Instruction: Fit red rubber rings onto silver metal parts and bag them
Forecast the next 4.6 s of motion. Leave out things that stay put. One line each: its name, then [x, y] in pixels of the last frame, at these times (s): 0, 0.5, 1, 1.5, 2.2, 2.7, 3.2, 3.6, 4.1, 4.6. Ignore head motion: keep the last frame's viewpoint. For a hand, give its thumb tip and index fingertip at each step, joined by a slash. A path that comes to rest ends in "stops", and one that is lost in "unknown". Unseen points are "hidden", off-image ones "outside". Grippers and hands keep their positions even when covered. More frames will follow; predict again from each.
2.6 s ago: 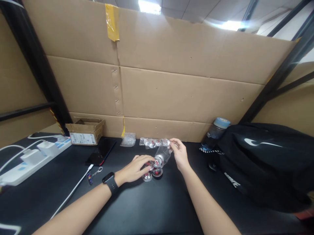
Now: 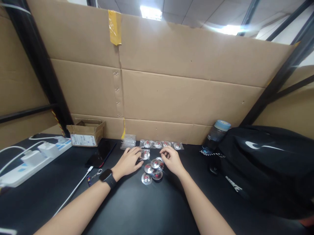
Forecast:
clear plastic bag: [145, 155] [142, 155] [153, 160] [159, 156] [160, 152] [155, 154] [151, 155] [130, 141] [130, 139] [129, 142]
left hand: [144, 161]/[143, 159] [140, 152]/[142, 152] [148, 159]/[151, 155] [150, 164]/[150, 152] [148, 163]/[151, 153] [149, 166]/[155, 165] [147, 163]/[149, 165] [127, 149]/[128, 150] [126, 144]/[126, 144] [126, 151]/[128, 152]
right hand: [163, 155]/[160, 154] [162, 156]/[159, 156] [153, 161]/[152, 157] [163, 150]/[164, 152] [167, 147]/[168, 146] [158, 155]/[160, 148] [166, 147]/[167, 147] [163, 152]/[163, 151] [162, 153]/[161, 153] [161, 155]/[159, 155]

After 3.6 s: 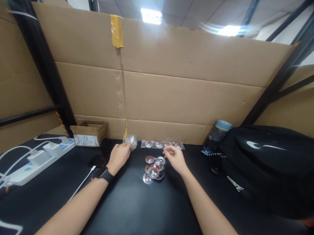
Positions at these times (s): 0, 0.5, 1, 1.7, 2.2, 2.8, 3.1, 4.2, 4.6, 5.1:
clear plastic bag: [131, 142] [131, 139] [130, 142] [134, 148] [128, 147] [130, 141] [131, 139] hidden hidden hidden
clear plastic bag: [148, 144] [148, 144] [148, 144] [148, 144] [148, 144] [148, 144] [148, 144] [149, 144] [147, 145] [153, 150]
left hand: [128, 149]/[130, 150] [127, 144]/[127, 144] [127, 151]/[129, 152] [130, 156]/[131, 157] [126, 153]/[130, 153] [131, 148]/[134, 145] [130, 145]/[133, 143] [148, 149]/[153, 143] [146, 149]/[149, 143] [154, 152]/[153, 142]
right hand: [164, 152]/[164, 151] [163, 153]/[162, 153] [162, 155]/[160, 155] [162, 157]/[159, 156] [161, 159]/[159, 160] [160, 159]/[158, 160] [161, 160]/[159, 161] [162, 158]/[160, 159] [163, 159]/[160, 159] [163, 151]/[162, 148]

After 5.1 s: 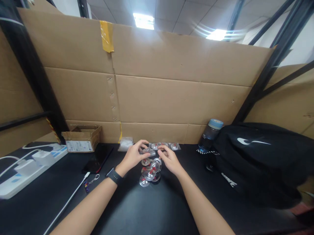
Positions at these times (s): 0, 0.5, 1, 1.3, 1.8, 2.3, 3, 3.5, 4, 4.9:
clear plastic bag: [149, 152] [150, 158] [150, 155] [152, 155] [155, 157] [152, 156] [152, 154] [151, 156] [153, 157] [155, 157]
left hand: [150, 154]/[148, 144] [151, 156]/[151, 148] [150, 153]/[150, 149] [151, 154]/[149, 145] [153, 161]/[154, 156] [151, 160]/[152, 153] [150, 161]/[152, 151] [150, 162]/[155, 152] [151, 159]/[154, 150] [152, 159]/[154, 149]
right hand: [159, 152]/[157, 149] [158, 160]/[158, 150] [158, 163]/[159, 145] [157, 158]/[158, 150] [160, 152]/[160, 154] [158, 156]/[158, 152] [157, 157]/[157, 151] [156, 157]/[156, 151] [159, 154]/[159, 149] [161, 155]/[162, 151]

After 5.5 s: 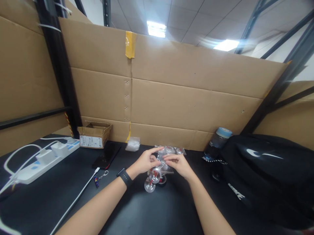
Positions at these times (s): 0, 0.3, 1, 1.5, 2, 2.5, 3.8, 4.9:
clear plastic bag: [165, 161] [166, 158] [136, 144] [135, 143] [134, 143] hidden hidden hidden
left hand: [162, 164]/[162, 148] [164, 168]/[166, 151] [138, 148]/[140, 149] [135, 147]/[135, 148] [133, 149]/[137, 147] [143, 145]/[146, 143] [156, 155]/[157, 153] [158, 159]/[161, 158]
right hand: [166, 163]/[164, 160] [169, 160]/[168, 148] [169, 160]/[166, 150] [166, 160]/[164, 154] [162, 154]/[159, 147] [160, 147]/[158, 145] [165, 151]/[166, 145] [163, 155]/[163, 142]

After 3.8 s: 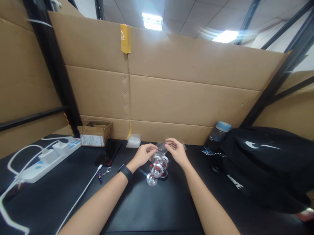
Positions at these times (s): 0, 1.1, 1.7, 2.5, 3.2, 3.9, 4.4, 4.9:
clear plastic bag: [161, 149] [159, 145] [134, 140] hidden hidden hidden hidden hidden
clear plastic bag: hidden hidden [171, 146] [168, 151] [160, 152] [159, 147] [159, 145] [158, 145]
left hand: [157, 151]/[158, 149] [158, 155]/[161, 153] [132, 146]/[135, 145] [150, 150]/[151, 151] [157, 159]/[156, 154] [155, 148]/[155, 148] [153, 147]/[154, 144] [158, 158]/[162, 152]
right hand: [165, 146]/[166, 141] [163, 150]/[163, 138] [170, 150]/[168, 144] [172, 154]/[167, 150] [163, 147]/[159, 148] [163, 147]/[162, 143] [164, 148]/[165, 145] [163, 150]/[163, 141]

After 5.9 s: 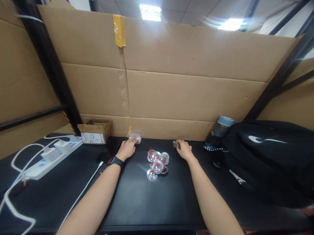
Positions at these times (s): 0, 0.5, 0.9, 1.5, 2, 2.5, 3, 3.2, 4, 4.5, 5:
clear plastic bag: [177, 144] [172, 144] [166, 145] [159, 150] [159, 148] [160, 144] [159, 141] [160, 141] [135, 137] [135, 137] hidden
silver disc with red ring: hidden hidden hidden [157, 154] [158, 156] [153, 161] [147, 166] stops
left hand: [133, 146]/[139, 141] [134, 147]/[139, 144] [145, 141]/[146, 143] [156, 152]/[159, 148] [158, 156]/[159, 152] [156, 148]/[155, 145] [153, 144]/[154, 141] [159, 155]/[160, 147] [132, 143]/[135, 143] [134, 146]/[137, 140] [139, 148]/[141, 147]
right hand: [178, 148]/[175, 143] [174, 140]/[172, 140] [167, 142]/[164, 141] [160, 147]/[158, 147] [161, 144]/[160, 144] [163, 148]/[163, 140] [164, 145]/[163, 141] [164, 146]/[163, 139] [165, 144]/[163, 141] [165, 147]/[163, 143] [159, 165]/[155, 159]

